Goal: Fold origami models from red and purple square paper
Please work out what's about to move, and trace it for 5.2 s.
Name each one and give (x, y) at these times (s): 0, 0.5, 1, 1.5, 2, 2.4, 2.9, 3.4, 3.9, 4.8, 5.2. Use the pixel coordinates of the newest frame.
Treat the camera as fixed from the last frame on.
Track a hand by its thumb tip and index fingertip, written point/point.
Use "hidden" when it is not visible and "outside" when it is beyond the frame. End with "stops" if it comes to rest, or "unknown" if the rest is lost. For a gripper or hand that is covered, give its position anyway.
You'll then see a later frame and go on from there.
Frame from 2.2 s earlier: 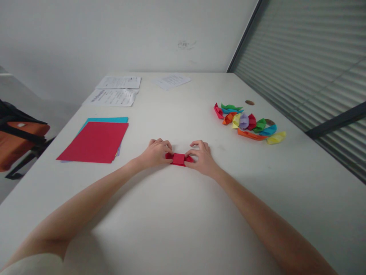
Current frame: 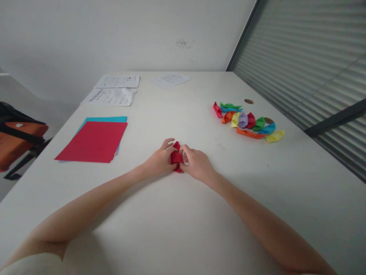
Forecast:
left hand: (175, 164)/(180, 156) (175, 164)/(177, 156) (178, 161)/(177, 152) (177, 155)/(176, 153) (175, 154)/(175, 154) (174, 151)/(176, 153) (183, 154)/(184, 146) (182, 155)/(180, 145) (180, 167)/(182, 155) (175, 166)/(176, 157) (178, 162)/(172, 159)
right hand: (183, 163)/(180, 155) (179, 168)/(180, 156) (181, 163)/(181, 154) (180, 166)/(180, 154) (181, 166)/(180, 154) (181, 166)/(180, 154) (182, 158)/(181, 152) (186, 153)/(183, 155) (185, 155)/(183, 156) (180, 168)/(181, 158) (187, 155)/(186, 150)

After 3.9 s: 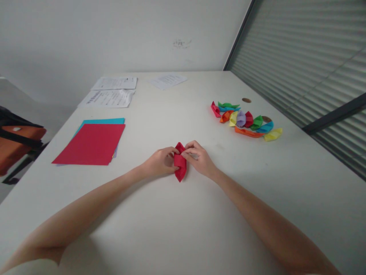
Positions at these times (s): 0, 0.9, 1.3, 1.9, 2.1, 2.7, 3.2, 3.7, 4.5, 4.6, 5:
left hand: (178, 168)/(180, 156) (173, 167)/(174, 157) (177, 163)/(170, 160) (171, 160)/(173, 159) (171, 162)/(171, 160) (171, 162)/(171, 158) (171, 163)/(171, 158) (169, 160)/(171, 156) (170, 162)/(173, 161) (170, 162)/(173, 162) (169, 166)/(174, 165)
right hand: (182, 155)/(180, 156) (178, 169)/(179, 158) (185, 156)/(184, 151) (185, 159)/(183, 157) (184, 160)/(183, 157) (184, 161)/(184, 158) stops

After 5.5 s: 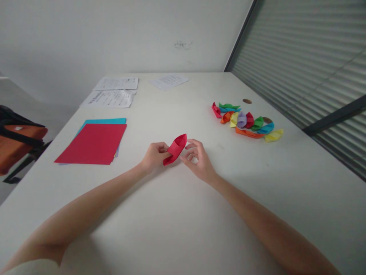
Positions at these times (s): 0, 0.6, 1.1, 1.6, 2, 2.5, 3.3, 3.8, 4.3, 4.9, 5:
red origami boat: (175, 150) (178, 156) (179, 156) (180, 155) (181, 153) (182, 154) (180, 155) (181, 157) (180, 156) (182, 159) (183, 159)
left hand: (173, 154)/(170, 154) (175, 159)/(179, 155) (175, 160)/(180, 154) (179, 159)/(181, 146) (181, 156)/(183, 148) (179, 162)/(183, 145) (177, 163)/(178, 150) (177, 164)/(179, 151) (176, 162)/(179, 149) (177, 166)/(182, 147) (177, 166)/(182, 146)
right hand: (182, 158)/(187, 141) (184, 153)/(182, 152) (185, 152)/(182, 153) (186, 150)/(183, 154) (188, 148)/(185, 147) (182, 162)/(182, 142) (183, 164)/(182, 151) (182, 165)/(182, 153) (182, 164)/(182, 152) (190, 149)/(188, 143) (190, 148)/(188, 144)

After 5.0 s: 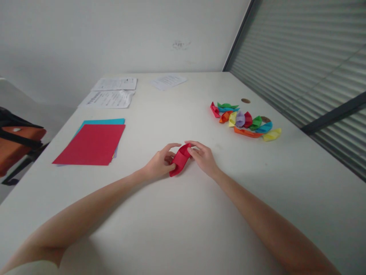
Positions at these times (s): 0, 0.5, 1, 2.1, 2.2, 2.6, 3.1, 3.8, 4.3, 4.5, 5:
red origami boat: (180, 160) (181, 147) (180, 149) (177, 156) (177, 157) (177, 154) (209, 136) (262, 141) stops
left hand: (175, 166)/(180, 146) (173, 150)/(174, 141) (172, 151)/(173, 141) (176, 151)/(174, 143) (176, 152)/(174, 143) (177, 153)/(174, 143) (174, 148)/(174, 139) (172, 156)/(174, 155) (171, 159)/(170, 157) (161, 164)/(162, 160) (103, 169)/(98, 156)
right hand: (187, 149)/(185, 144) (194, 142)/(194, 144) (191, 147)/(190, 146) (178, 156)/(177, 164) (177, 158)/(176, 163) (180, 157)/(177, 160) (213, 146)/(212, 147) (268, 145)/(270, 142) (241, 148)/(239, 148) (197, 150)/(198, 151) (130, 149)/(131, 150)

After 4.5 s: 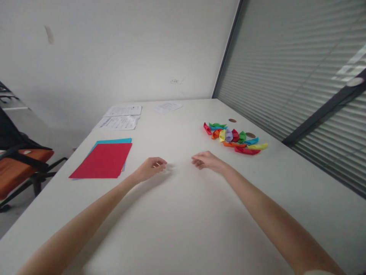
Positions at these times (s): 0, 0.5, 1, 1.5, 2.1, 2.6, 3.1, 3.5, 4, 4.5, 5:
stack of colored paper with red top sheet: (105, 160) (105, 160) (105, 160) (105, 160) (104, 154) stops
left hand: (166, 167)/(166, 166) (121, 175)/(117, 165) (113, 175)/(112, 167) (109, 168)/(108, 167) (111, 166)/(112, 166) (115, 168)/(115, 165) (111, 166)/(113, 161) (111, 167)/(113, 165) (110, 161)/(108, 162) (109, 164)/(110, 162) (110, 160)/(112, 160)
right hand: (193, 158)/(193, 159) (141, 159)/(143, 159) (117, 149)/(118, 155) (118, 153)/(118, 153) (125, 160)/(122, 159) (125, 162)/(122, 163) (118, 167)/(121, 168) (123, 161)/(120, 160) (110, 159)/(114, 165) (107, 157)/(114, 161) (109, 159)/(113, 162)

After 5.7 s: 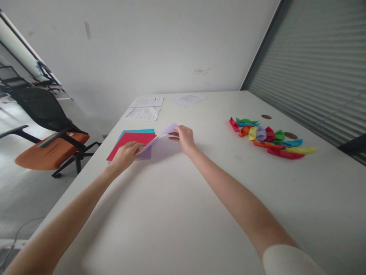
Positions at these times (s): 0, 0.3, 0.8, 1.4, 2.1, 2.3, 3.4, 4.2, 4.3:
purple square paper sheet: (160, 137) (191, 153) (210, 161) (220, 158) (213, 159) (213, 158) (222, 150) (215, 158) (215, 156)
left hand: (138, 150)/(143, 148) (173, 169)/(171, 156) (201, 178)/(212, 172) (201, 167)/(201, 167) (199, 173)/(206, 170) (201, 174)/(208, 172) (203, 163)/(198, 150) (197, 166)/(201, 161) (199, 168)/(202, 162)
right hand: (174, 127)/(174, 130) (211, 153)/(211, 155) (232, 181)/(230, 162) (240, 171)/(233, 167) (239, 170)/(230, 168) (241, 164)/(236, 162) (245, 161)/(239, 161) (233, 172)/(225, 170) (234, 170)/(227, 169)

